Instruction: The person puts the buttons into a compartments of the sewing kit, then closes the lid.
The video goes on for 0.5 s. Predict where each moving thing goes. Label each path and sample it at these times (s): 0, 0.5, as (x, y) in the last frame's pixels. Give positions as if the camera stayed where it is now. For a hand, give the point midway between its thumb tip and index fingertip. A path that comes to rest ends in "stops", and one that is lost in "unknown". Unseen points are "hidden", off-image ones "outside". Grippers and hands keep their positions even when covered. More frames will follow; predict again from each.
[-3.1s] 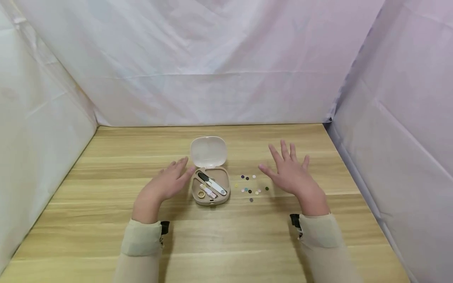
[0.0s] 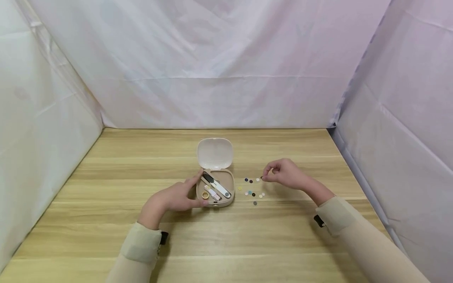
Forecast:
olive green button: (261, 178) (247, 168)
right hand: (264, 180) (250, 170)

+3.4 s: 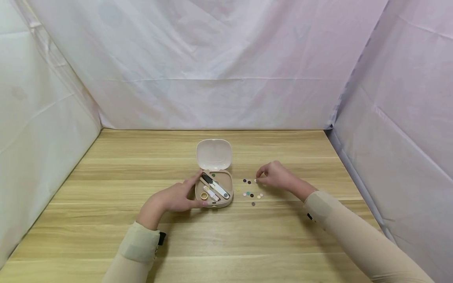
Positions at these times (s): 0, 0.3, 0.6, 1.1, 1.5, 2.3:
white button: (256, 180) (256, 180) (255, 180) (256, 179) (256, 175) (240, 170)
right hand: (257, 182) (257, 183) (257, 183) (258, 184) (258, 179) (241, 172)

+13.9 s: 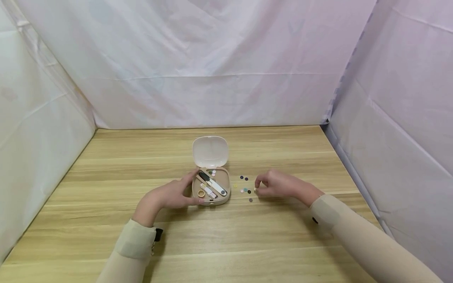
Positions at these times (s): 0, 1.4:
pale yellow button: (256, 189) (234, 172)
right hand: (258, 193) (237, 174)

